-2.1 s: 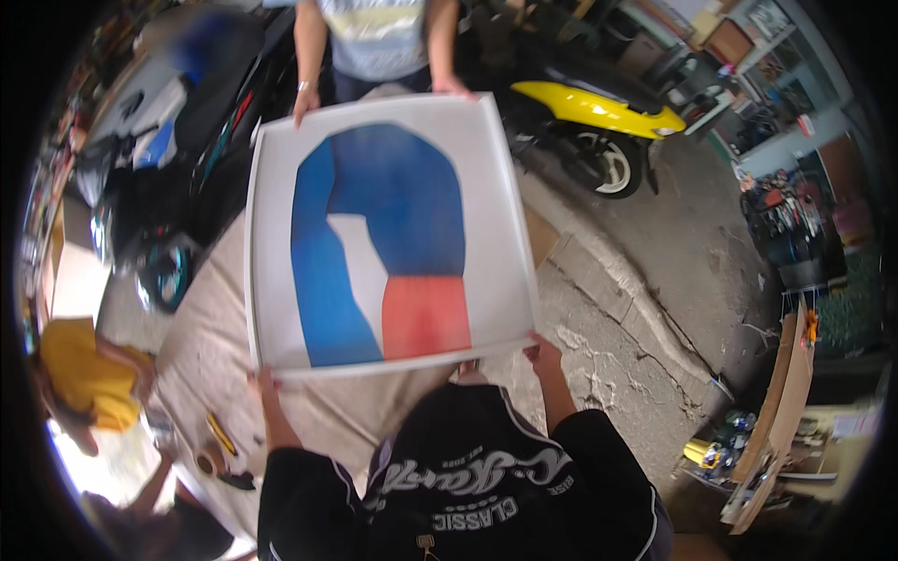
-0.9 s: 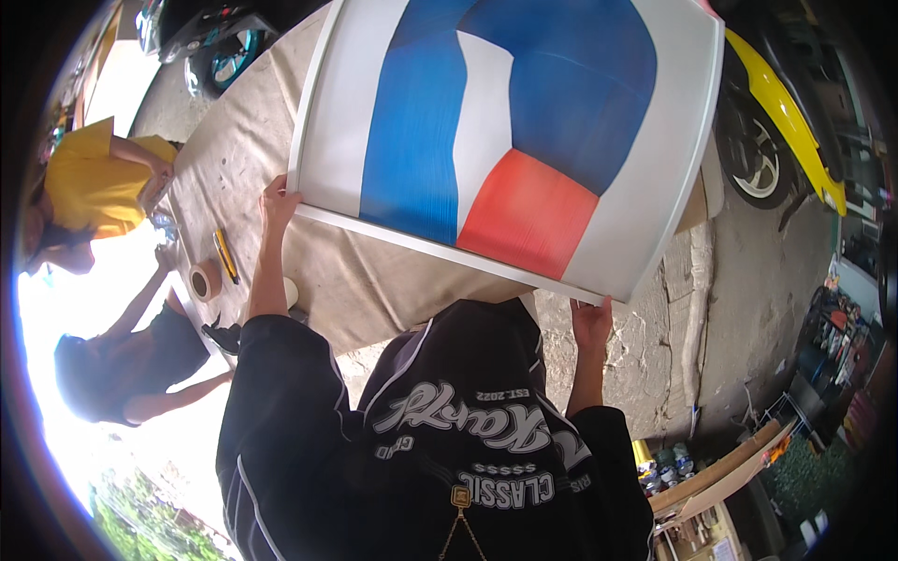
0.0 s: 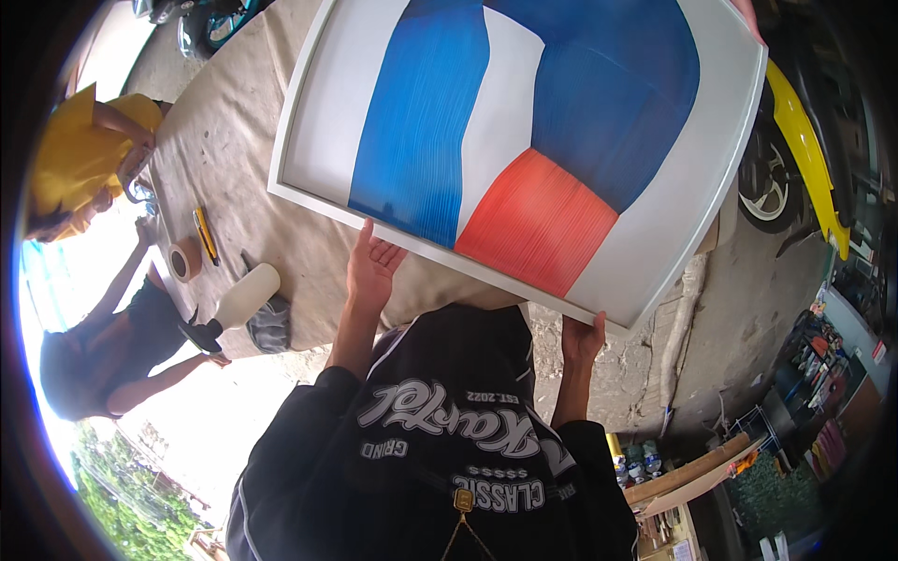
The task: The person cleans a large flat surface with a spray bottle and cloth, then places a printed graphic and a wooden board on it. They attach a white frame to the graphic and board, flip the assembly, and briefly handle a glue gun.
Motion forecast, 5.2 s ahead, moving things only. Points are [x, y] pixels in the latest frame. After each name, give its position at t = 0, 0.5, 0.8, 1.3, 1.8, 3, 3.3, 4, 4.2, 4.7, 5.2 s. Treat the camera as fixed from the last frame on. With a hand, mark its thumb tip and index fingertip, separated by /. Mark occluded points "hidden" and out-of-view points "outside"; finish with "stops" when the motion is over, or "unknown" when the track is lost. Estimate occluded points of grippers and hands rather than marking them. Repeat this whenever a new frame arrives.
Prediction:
white-framed picture with wooden backing: [516, 140] [514, 139] [516, 140] [513, 128] [501, 69] [419, 102] [403, 99] [214, 10] [143, 72] [176, 119] [186, 295]
left hand: [364, 221]/[390, 226] [364, 216]/[386, 212] [364, 215]/[386, 202] [353, 210]/[372, 190] [337, 214]/[352, 192] [303, 265]/[315, 236] [280, 279]/[298, 252] [133, 396]/[130, 343] [138, 442]/[121, 404] outside outside
right hand: [605, 312]/[598, 287] [605, 318]/[600, 292] [607, 319]/[602, 292] [612, 321]/[605, 290] [605, 306]/[594, 277] [615, 302]/[594, 268] [609, 301]/[585, 272] [504, 269]/[475, 245] [493, 271]/[464, 251] [494, 262]/[465, 242] [532, 324]/[510, 308]

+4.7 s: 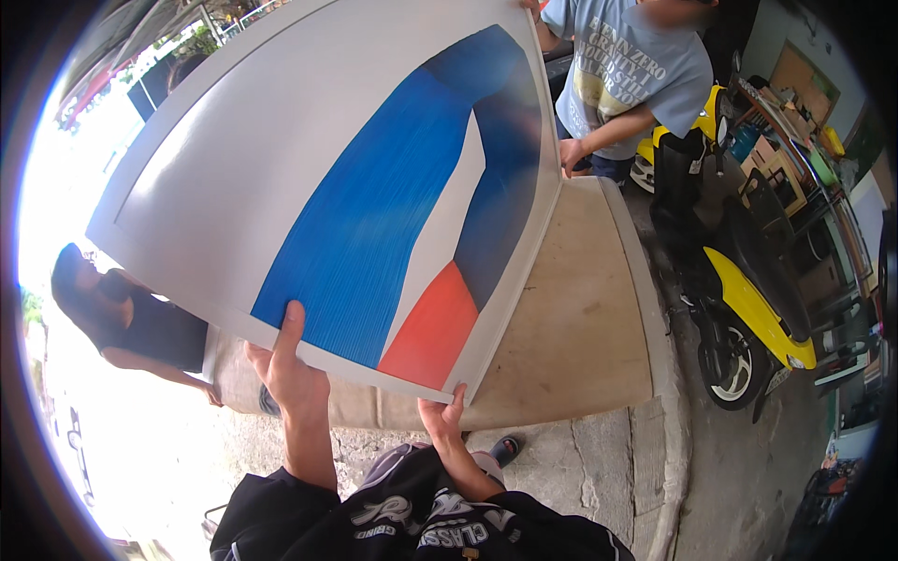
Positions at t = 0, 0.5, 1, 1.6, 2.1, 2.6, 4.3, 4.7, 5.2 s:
white-framed picture with wooden backing: [386, 210] [433, 208] [629, 250] [675, 341] [636, 306] [596, 297] [488, 293] [500, 311] [500, 311]
left hand: [288, 304]/[280, 288] [389, 351]/[380, 346] [564, 441]/[539, 401] [596, 506]/[623, 435] [493, 383]/[483, 376] [454, 380]/[443, 375] [371, 401]/[365, 401] [435, 399]/[432, 405] [609, 456]/[601, 456]
right hand: [466, 386]/[451, 372] [480, 404]/[469, 406] [471, 465]/[620, 444] [702, 482]/[773, 489] [737, 488]/[769, 483] [731, 460]/[735, 453] [604, 402]/[599, 415] [565, 462]/[569, 463] outside

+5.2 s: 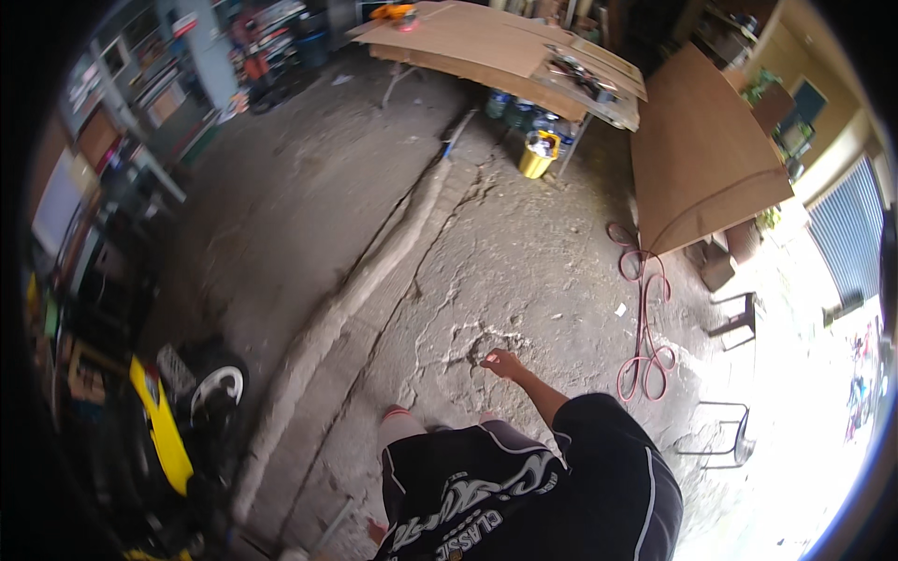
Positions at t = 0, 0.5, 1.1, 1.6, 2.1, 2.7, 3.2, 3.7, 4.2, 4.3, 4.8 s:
red staple gun: hidden [571, 64] [571, 64] [573, 75] [576, 62] [590, 85] [608, 208] [636, 403] [569, 554] outside outside
left hand: [364, 505]/[371, 504] [358, 216]/[358, 223] [528, 101]/[528, 100] [558, 81]/[562, 72] [565, 60]/[567, 57] [581, 83]/[587, 79] [586, 238]/[589, 241] [582, 410]/[577, 425] [566, 546]/[561, 560] [578, 555]/outside [626, 509]/[629, 503]
right hand: [482, 366]/[490, 361] [529, 324]/[529, 333] [581, 204]/[578, 213] [536, 185]/[529, 191] [560, 179]/[555, 189] [586, 186]/[581, 196] [601, 260]/[598, 258] [583, 378]/[577, 413] [552, 527]/[544, 530] [544, 539]/[536, 540] outside

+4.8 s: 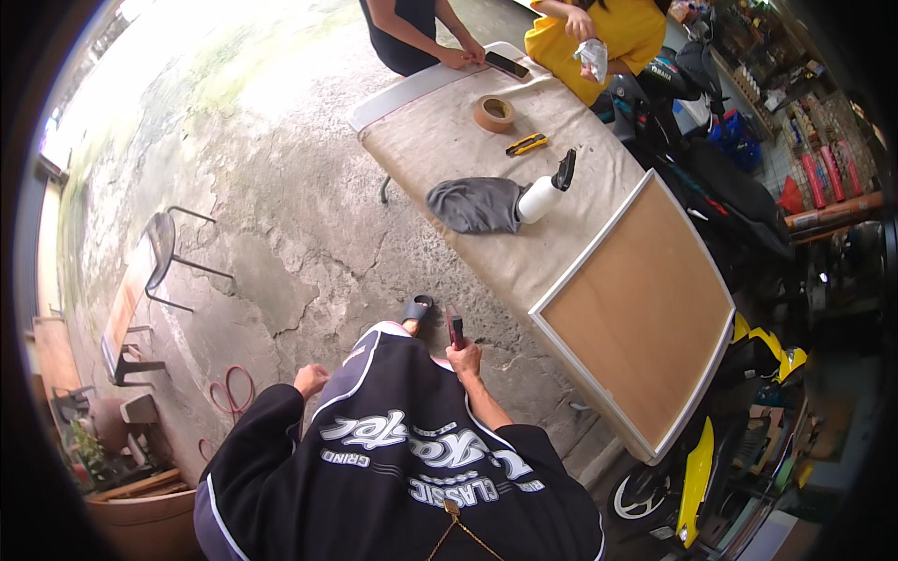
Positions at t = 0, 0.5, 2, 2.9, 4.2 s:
red staple gun: [456, 334] [493, 340] [716, 383] [752, 404] [691, 361]
left hand: [332, 377]/[326, 373] [422, 292]/[415, 286] [647, 359]/[646, 344] [695, 405]/[698, 368] [603, 388]/[600, 342]
right hand: [452, 346]/[456, 346] [476, 359]/[481, 348] [621, 419]/[629, 379] [670, 442]/[643, 380] [690, 409]/[647, 366]

